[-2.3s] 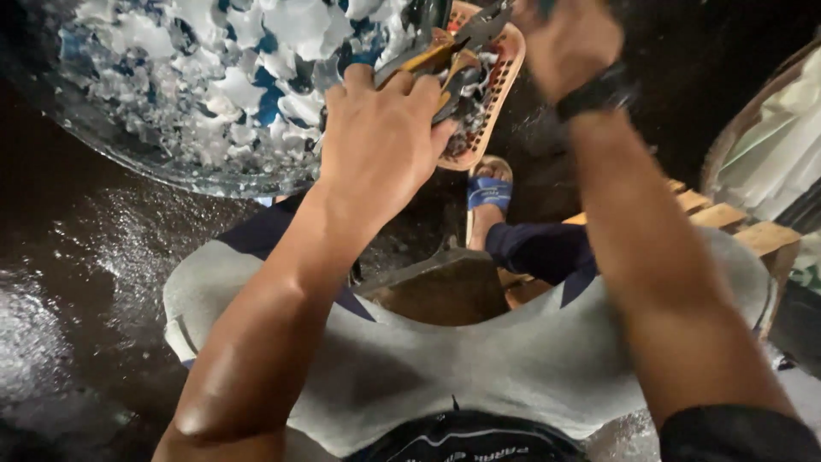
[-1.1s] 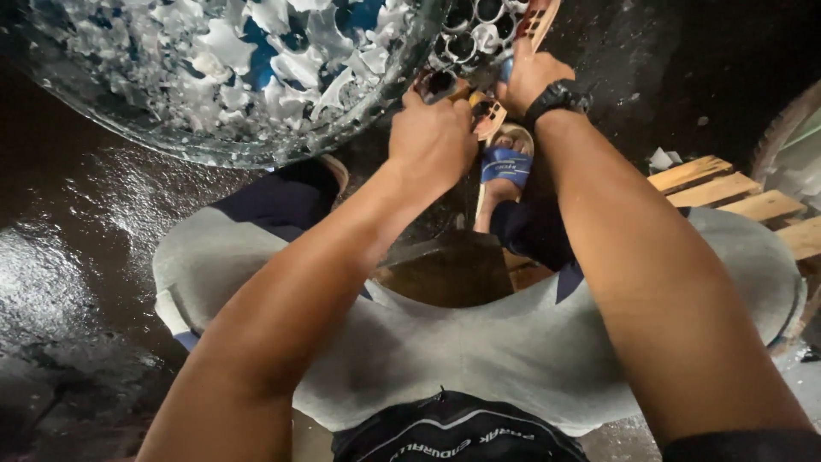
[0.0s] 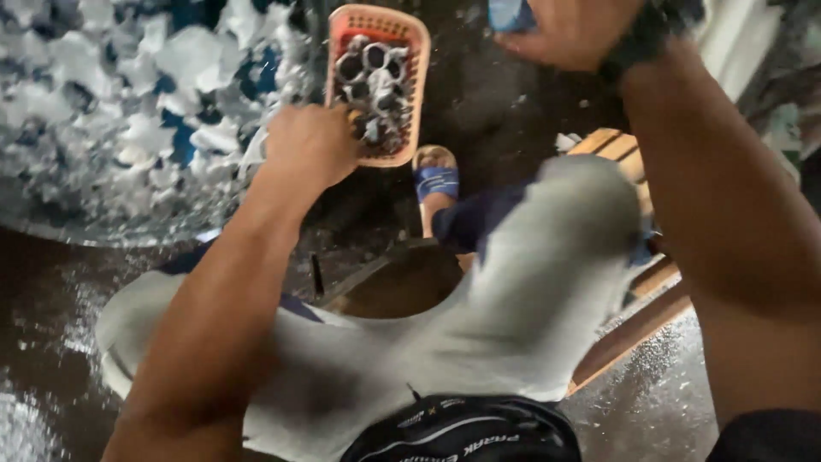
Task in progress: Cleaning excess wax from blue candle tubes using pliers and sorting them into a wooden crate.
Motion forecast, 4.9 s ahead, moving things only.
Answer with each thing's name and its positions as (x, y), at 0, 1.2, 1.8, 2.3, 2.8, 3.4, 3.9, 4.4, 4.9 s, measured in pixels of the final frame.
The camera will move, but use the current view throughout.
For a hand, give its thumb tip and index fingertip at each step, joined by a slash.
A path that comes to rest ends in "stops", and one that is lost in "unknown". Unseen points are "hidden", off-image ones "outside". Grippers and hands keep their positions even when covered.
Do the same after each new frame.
yellow and black pliers: (351, 118) (370, 143) (367, 150) (336, 152) (336, 152) (338, 134) outside outside outside
blue candle tube: (511, 14) (667, 254) (681, 275) (687, 319) (690, 312) (602, 260) hidden hidden hidden
left hand: (349, 143)/(337, 138) (370, 167)/(337, 171) (370, 174)/(337, 177) (333, 181)/(305, 177) (331, 177)/(311, 172) (314, 165)/(309, 164) outside outside outside
right hand: (499, 32)/(535, 13) (643, 257)/(662, 231) (658, 277)/(680, 258) (657, 311)/(684, 294) (660, 302)/(686, 289) (616, 252)/(624, 244) (475, 68)/(469, 54) outside outside

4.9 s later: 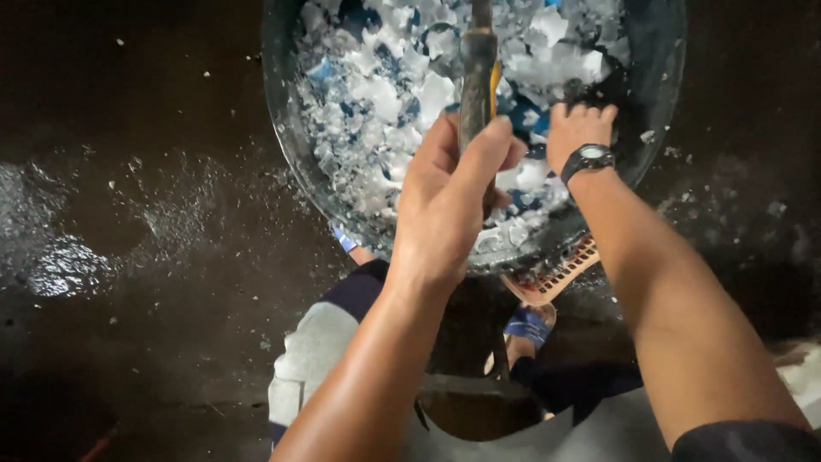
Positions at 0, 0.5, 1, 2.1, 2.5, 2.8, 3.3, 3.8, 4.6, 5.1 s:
yellow and black pliers: (480, 71) (472, 107) (450, 130) (575, 193) (580, 204) (620, 246) (559, 319) (570, 299) (564, 303) (552, 296)
blue candle tube: (541, 123) (615, 146) (595, 212) (791, 295) (762, 283) (810, 359) (713, 360) (614, 344) (598, 343) (598, 349)
left hand: (499, 129)/(501, 141) (482, 139)/(499, 122) (496, 179)/(472, 183) (521, 257)/(538, 233) (528, 263)/(548, 244) (562, 294)/(580, 274) (540, 334)/(534, 331) (552, 320)/(543, 308) (567, 378)/(552, 315) (550, 324)/(543, 309)
right hand: (559, 127)/(563, 113) (614, 150)/(619, 139) (579, 141)/(579, 123) (662, 163)/(710, 103) (655, 168)/(681, 145) (676, 216)/(747, 171) (655, 278)/(672, 259) (567, 290)/(590, 276) (566, 298)/(581, 280) (560, 300)/(578, 282)

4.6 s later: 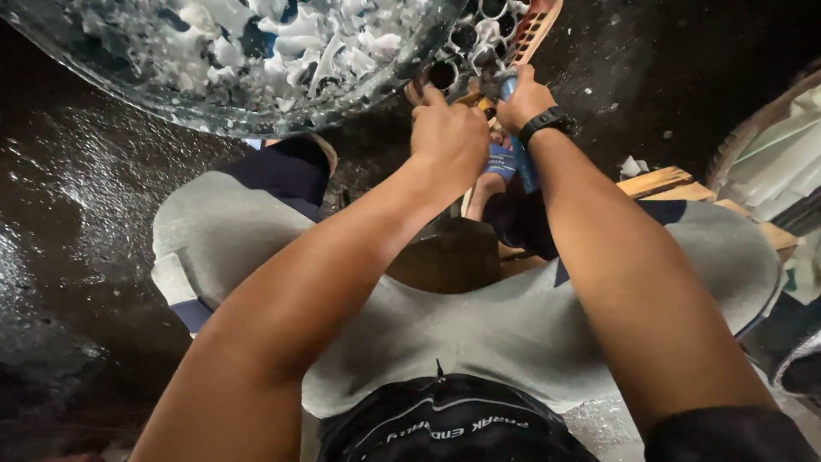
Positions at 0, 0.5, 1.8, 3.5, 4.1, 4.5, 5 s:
yellow and black pliers: (472, 100) (461, 99) hidden outside outside outside hidden
blue candle tube: (518, 132) (520, 135) (535, 92) hidden hidden hidden hidden
left hand: (498, 187)/(467, 122) (466, 134)/(459, 120) (407, 46)/(430, 58) outside outside outside unknown
right hand: (502, 101)/(518, 70) (491, 105)/(512, 74) (520, 35)/(514, 54) (704, 80)/(685, 48) outside outside outside

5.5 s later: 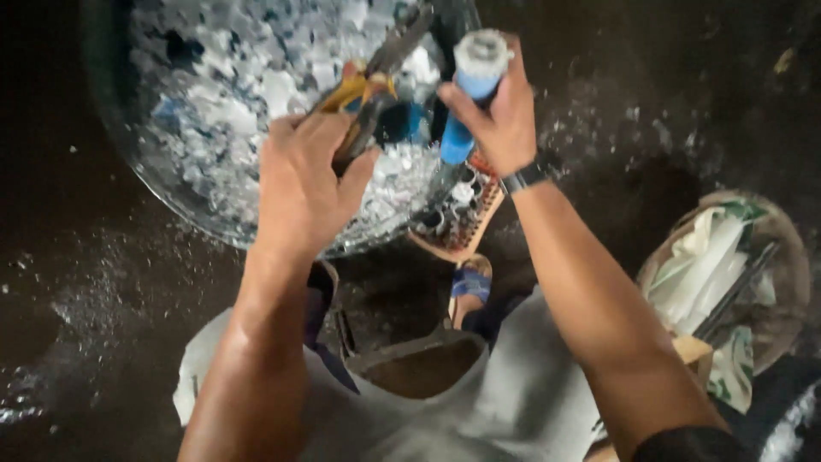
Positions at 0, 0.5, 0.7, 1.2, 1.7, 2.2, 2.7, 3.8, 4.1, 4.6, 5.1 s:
yellow and black pliers: (369, 87) (426, 84) (433, 84) (379, 75) (443, 98) (457, 111) (509, 161) (479, 231) (474, 258) (456, 229) (464, 241)
blue candle tube: (468, 100) (455, 87) (455, 85) (476, 83) (506, 137) (543, 159) (592, 181) (537, 232) (554, 224) (507, 256) (487, 272)
left hand: (369, 148)/(350, 144) (418, 146)/(402, 128) (433, 150)/(412, 136) (388, 137)/(369, 131) (461, 155)/(443, 142) (446, 176)/(431, 158) (484, 214)/(477, 191) (460, 269)/(460, 268) (472, 296)/(458, 290) (454, 258)/(442, 251) (459, 262)/(453, 265)
right hand: (440, 89)/(475, 53) (448, 74)/(469, 47) (437, 95)/(477, 48) (450, 87)/(496, 33) (538, 58)/(482, 70) (509, 109)/(538, 83) (544, 154)/(564, 117) (495, 213)/(500, 193) (542, 222)/(562, 210) (489, 225)/(504, 214) (466, 239)/(482, 227)

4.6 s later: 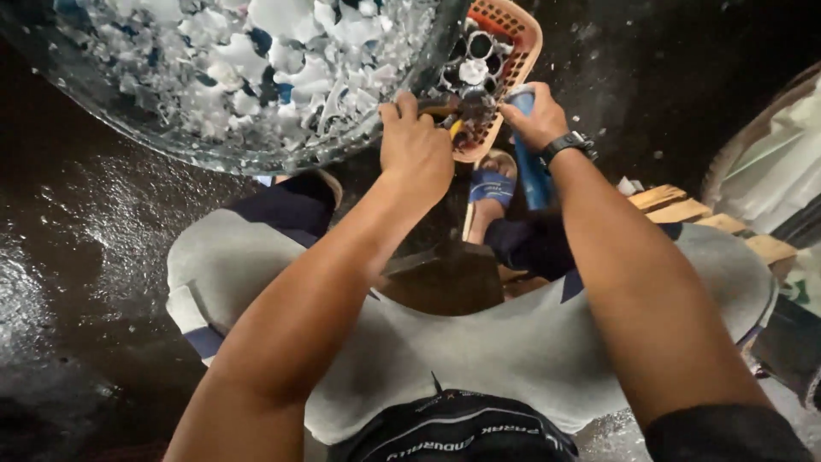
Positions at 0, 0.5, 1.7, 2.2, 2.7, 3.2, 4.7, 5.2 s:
yellow and black pliers: (446, 118) (459, 132) (461, 113) (475, 152) (467, 98) outside outside outside
blue candle tube: (527, 148) (503, 169) hidden (670, 373) hidden hidden hidden hidden
left hand: (444, 156)/(432, 148) (453, 161)/(449, 164) (453, 133)/(447, 125) (467, 179)/(462, 137) (451, 132)/(439, 116) outside outside outside
right hand: (504, 108)/(526, 91) (476, 129)/(499, 113) unknown

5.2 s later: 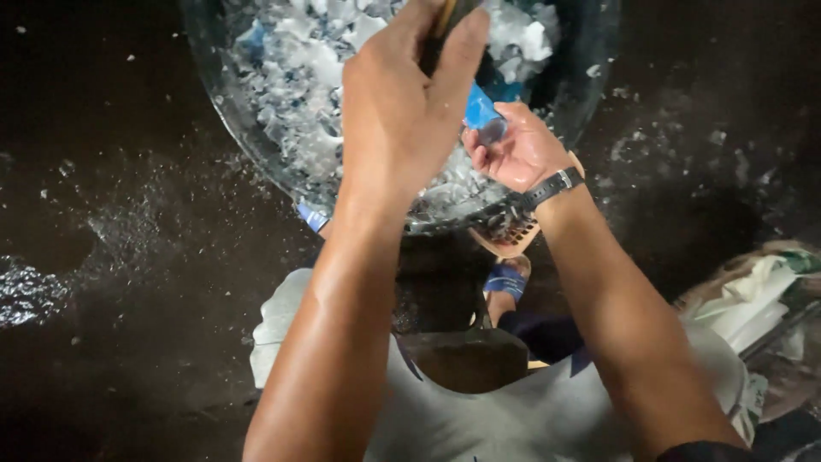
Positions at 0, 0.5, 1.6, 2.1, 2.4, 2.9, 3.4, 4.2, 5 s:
yellow and black pliers: (449, 18) outside (569, 59) (611, 45) (606, 61) (611, 59) (573, 19) (606, 113) (571, 238)
blue candle tube: (477, 108) (581, 79) (626, 100) (594, 127) (566, 145) (620, 143) (676, 66) (661, 99) (670, 247)
left hand: (473, 31)/(475, 36) (467, 21)/(481, 20) (517, 132)/(531, 116) (551, 126)/(572, 103) (542, 135)/(564, 114) (555, 133)/(574, 107) (531, 109)/(544, 88) (547, 177)/(564, 157) (551, 277)/(543, 262)
right hand: (493, 105)/(468, 115) (549, 154)/(533, 136) (658, 67)/(668, 18) (652, 58)/(586, 88) (617, 89)/(612, 46) (670, 74)/(635, 34) (634, 63)/(709, 13) (629, 85)/(694, 51) (659, 197)/(684, 189)

